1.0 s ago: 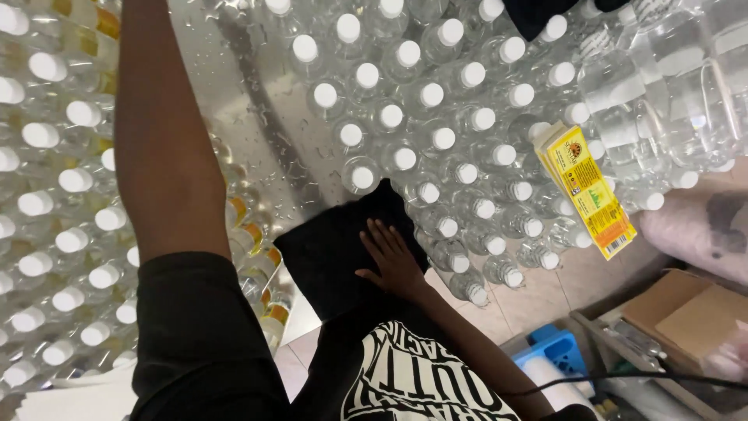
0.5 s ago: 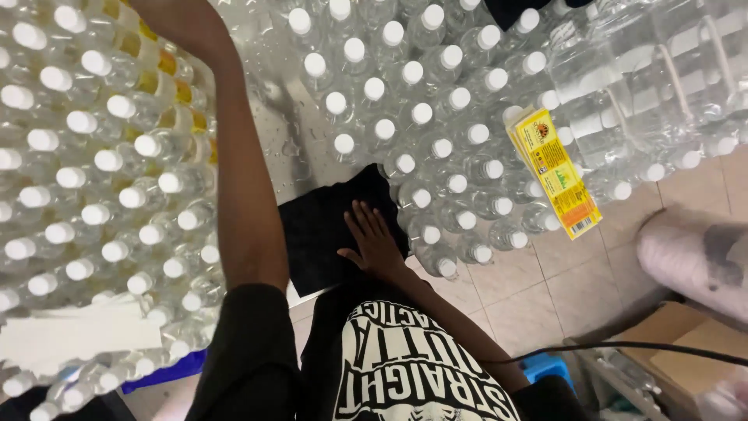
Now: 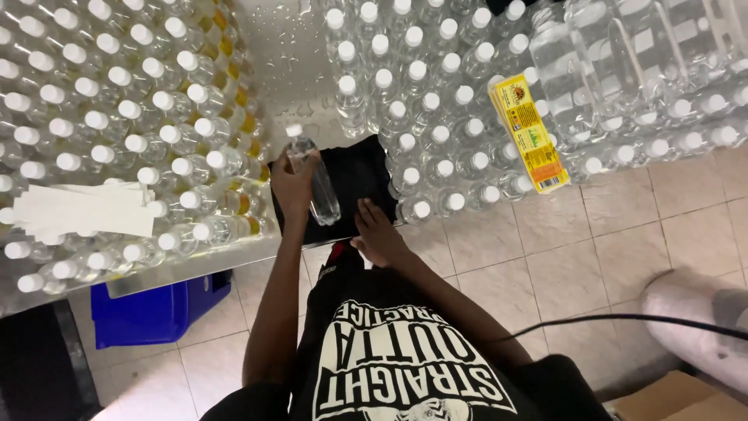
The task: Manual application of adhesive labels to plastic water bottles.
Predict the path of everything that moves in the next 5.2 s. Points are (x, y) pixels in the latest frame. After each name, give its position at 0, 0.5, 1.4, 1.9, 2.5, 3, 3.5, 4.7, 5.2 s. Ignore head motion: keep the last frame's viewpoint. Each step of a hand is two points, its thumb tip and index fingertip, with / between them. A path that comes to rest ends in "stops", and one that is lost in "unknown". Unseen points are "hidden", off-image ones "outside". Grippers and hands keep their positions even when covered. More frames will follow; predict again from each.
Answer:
clear plastic water bottle with white cap: (314, 179) (340, 199) (333, 196) stops
yellow adhesive label with white backing: (531, 133) (531, 133) (521, 153) (371, 214) (377, 198) (371, 203) (359, 200) (346, 205) (352, 207)
left hand: (320, 153)/(293, 145) (348, 168)/(321, 174) (320, 220)/(334, 204) (361, 208)/(368, 180) (339, 195)/(345, 187) (342, 204)/(350, 199) (336, 207)/(340, 204) (325, 210)/(316, 214) (330, 211)/(323, 215)
right hand: (346, 242)/(354, 214) (411, 263)/(400, 242) (576, 212)/(577, 199) (384, 212)/(381, 177) (343, 215)/(360, 186) (368, 193)/(365, 185) (369, 195)/(366, 193) (341, 206)/(345, 183) (358, 196)/(347, 192)

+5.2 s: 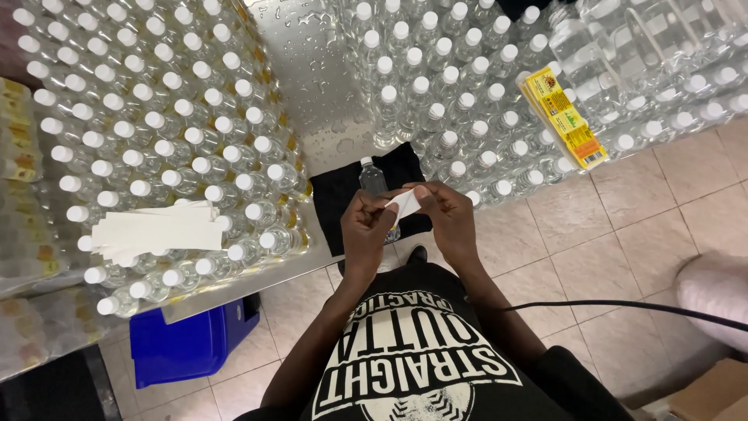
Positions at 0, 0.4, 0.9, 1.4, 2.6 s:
yellow adhesive label with white backing: (403, 205) (386, 194) (410, 220) (420, 194) (342, 211)
left hand: (394, 204)/(388, 208) (339, 186)/(334, 189) (394, 202)/(386, 180) (365, 204)/(369, 192) (247, 211)/(256, 197)
right hand: (421, 186)/(408, 185) (444, 190)/(432, 186) (419, 203)/(424, 176) (458, 184)/(457, 181) (428, 209)/(426, 201)

